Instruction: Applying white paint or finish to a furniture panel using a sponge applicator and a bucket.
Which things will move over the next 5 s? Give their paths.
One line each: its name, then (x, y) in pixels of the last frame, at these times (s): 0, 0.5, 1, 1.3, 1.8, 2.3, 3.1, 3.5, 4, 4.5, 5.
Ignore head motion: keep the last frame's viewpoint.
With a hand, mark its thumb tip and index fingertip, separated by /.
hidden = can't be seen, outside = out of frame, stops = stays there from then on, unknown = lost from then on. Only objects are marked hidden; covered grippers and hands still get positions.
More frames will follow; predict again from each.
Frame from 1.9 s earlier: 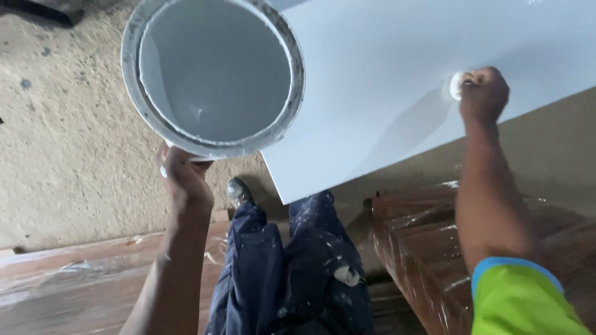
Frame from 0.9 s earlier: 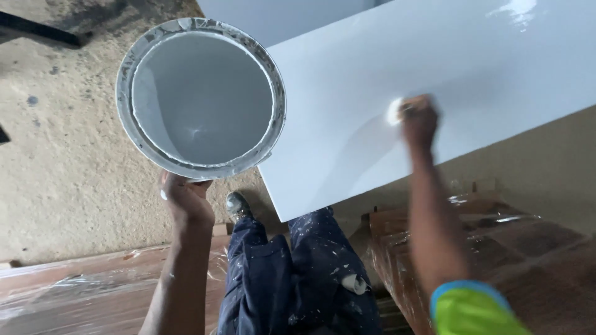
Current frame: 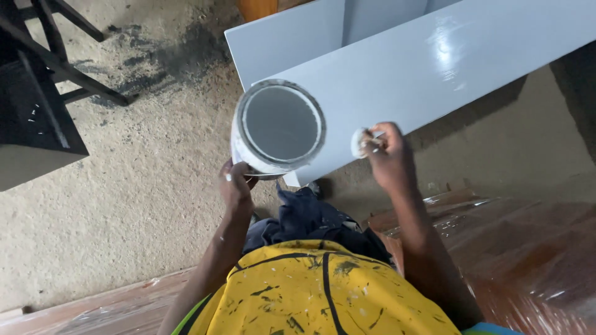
white and purple paint can: (277, 129) (314, 145) (322, 150) (322, 151) (328, 155) (331, 159) (333, 168) stops
white sponge applicator pad: (361, 143) (348, 154) (335, 165) (327, 172) (340, 192) (344, 192) hidden hidden hidden (340, 197) (355, 206)
left hand: (249, 168)/(245, 157) (267, 171)/(264, 147) (269, 176)/(264, 147) (271, 177)/(267, 147) (279, 176)/(275, 148) (283, 180)/(280, 151) (277, 184)/(278, 153) (278, 185)/(280, 153) (278, 186)/(279, 156) (278, 185)/(278, 155) (286, 188)/(279, 160)
right hand: (364, 142)/(369, 133) (327, 154)/(325, 160) (325, 154)/(329, 151) (327, 155)/(329, 163) (340, 173)/(344, 178) (338, 172)/(350, 179) (358, 179)/(360, 172) (355, 175)/(359, 182) (344, 180)/(348, 182) (354, 189)/(344, 186) (345, 186)/(352, 193)

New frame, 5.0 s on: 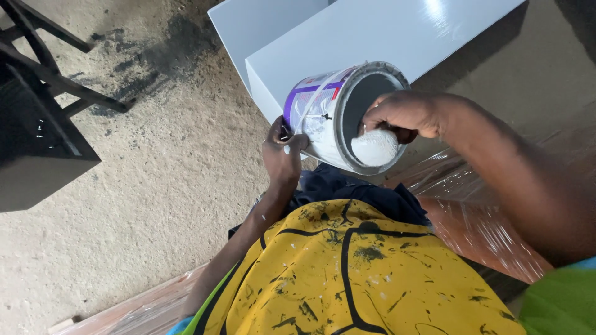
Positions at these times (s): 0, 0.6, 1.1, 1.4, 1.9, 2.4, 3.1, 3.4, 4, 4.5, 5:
white and purple paint can: (345, 116) (346, 119) (355, 111) (376, 90) (364, 76) (356, 71) (302, 90) (274, 108) (301, 101) (297, 118) (272, 139)
white sponge applicator pad: (374, 148) (379, 141) (385, 131) (396, 106) (405, 75) (400, 61) (390, 45) (370, 77) (374, 78) (360, 79) (330, 76)
left hand: (302, 143)/(289, 119) (309, 144)/(295, 120) (317, 132)/(311, 114) (345, 107)/(317, 90) (337, 106)/(306, 94) (335, 95)/(303, 92) (290, 121)/(270, 121) (259, 137)/(243, 134) (281, 135)/(270, 125) (283, 145)/(263, 142) (262, 167)/(252, 162)
right hand: (361, 129)/(368, 136) (362, 122)/(376, 131) (372, 116)/(385, 123) (378, 95)/(377, 98) (376, 69)/(392, 74) (379, 48)/(385, 59) (396, 29)/(379, 35) (377, 61)/(364, 68) (376, 64)/(365, 74) (367, 73)/(358, 74) (331, 73)/(334, 71)

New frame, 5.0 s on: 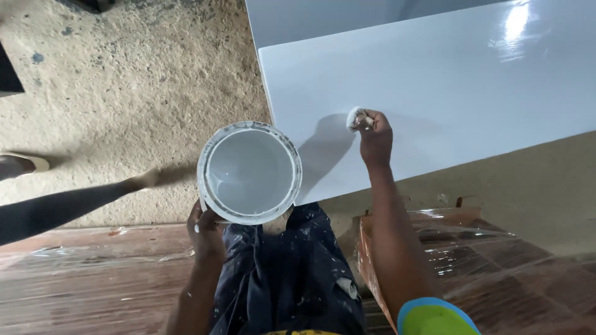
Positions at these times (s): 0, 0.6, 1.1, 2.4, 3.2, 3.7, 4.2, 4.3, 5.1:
white and purple paint can: (250, 173) (232, 155) (210, 101) (262, 22) (255, 19) (254, 21) (250, 18) (245, 13) (220, 17)
white sponge applicator pad: (357, 119) (366, 111) (430, 112) (361, 122) (409, 107) (311, 115) (356, 107) (289, 112) (378, 85)
left hand: (221, 212)/(213, 192) (211, 194)/(209, 184) (207, 144)/(209, 145) (234, 82)/(237, 86) (241, 86)/(244, 86) (233, 89)/(234, 88) (231, 93)/(234, 93) (224, 85)/(225, 83) (213, 94)/(216, 95)
right hand: (360, 119)/(365, 113) (371, 110)/(372, 114) (439, 105)/(441, 101) (372, 122)/(370, 119) (417, 99)/(417, 102) (319, 119)/(320, 114) (369, 108)/(366, 100) (297, 117)/(294, 109) (387, 78)/(388, 82)

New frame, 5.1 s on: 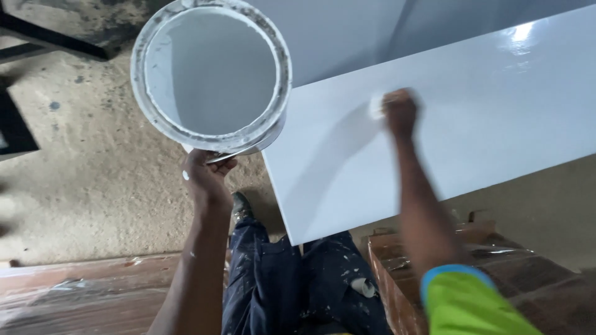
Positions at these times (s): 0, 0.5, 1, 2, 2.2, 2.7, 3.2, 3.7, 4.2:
white and purple paint can: (213, 78) (192, 103) (292, 212) (387, 313) (386, 333) (386, 321) (396, 326) outside outside
white sponge applicator pad: (379, 106) (264, 164) (423, 308) outside outside outside outside outside outside
left hand: (211, 149)/(215, 148) (158, 180)/(169, 169) (236, 262)/(246, 228) outside/(295, 274) outside/(294, 292) outside/(296, 283) outside/(302, 286) outside/(308, 298) outside/(302, 301)
right hand: (387, 99)/(389, 103) (262, 169)/(263, 164) (434, 313)/(448, 296) (401, 282)/(404, 264) outside outside (419, 330)/(426, 322) (398, 290)/(403, 278) outside

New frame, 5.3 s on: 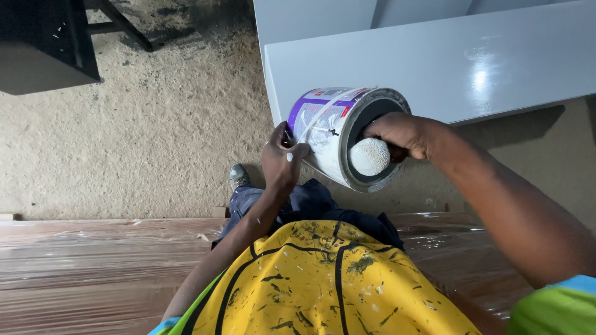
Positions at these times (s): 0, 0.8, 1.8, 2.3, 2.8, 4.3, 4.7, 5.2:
white and purple paint can: (347, 136) (341, 128) (322, 121) (327, 127) (318, 115) (240, 96) (229, 59) outside
white sponge applicator pad: (370, 156) (366, 152) (339, 145) (347, 150) (361, 129) (336, 56) (303, 67) (377, 58)
left hand: (308, 147)/(289, 123) (302, 143)/(287, 125) (286, 141)/(271, 125) (291, 146)/(276, 130) (282, 136)/(273, 127) (221, 105)/(219, 100) (216, 74)/(216, 75) (226, 16)/(231, 19)
right hand: (353, 144)/(354, 148) (354, 137)/(361, 144) (337, 128)/(345, 135) (339, 136)/(346, 142) (354, 113)/(344, 121) (339, 52)/(340, 57) (305, 65)/(304, 69) (381, 53)/(382, 52)

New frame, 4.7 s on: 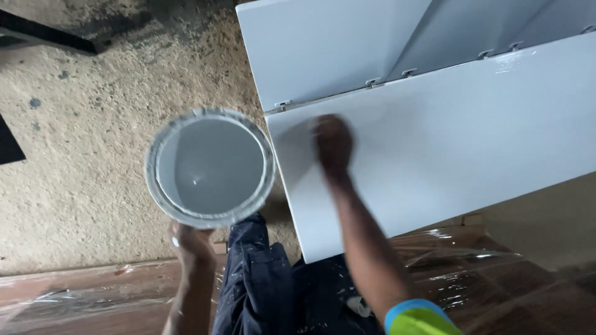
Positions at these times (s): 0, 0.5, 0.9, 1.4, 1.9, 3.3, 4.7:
white and purple paint can: (210, 168) (201, 43) (247, 10) (245, 16) (220, 17) (158, 154) (294, 206)
white sponge applicator pad: (317, 126) (420, 104) (307, 129) (287, 127) (431, 89) (317, 103) (344, 125)
left hand: (196, 214)/(194, 195) (197, 117)/(205, 110) (228, 83)/(236, 83) (227, 89)/(235, 87) (215, 92)/(226, 92) (161, 208)/(164, 193) (304, 233)/(296, 218)
right hand: (320, 125)/(318, 128) (427, 96)/(429, 97) (315, 131)/(314, 126) (295, 128)/(294, 128) (437, 81)/(442, 81) (317, 94)/(323, 94) (345, 119)/(347, 119)

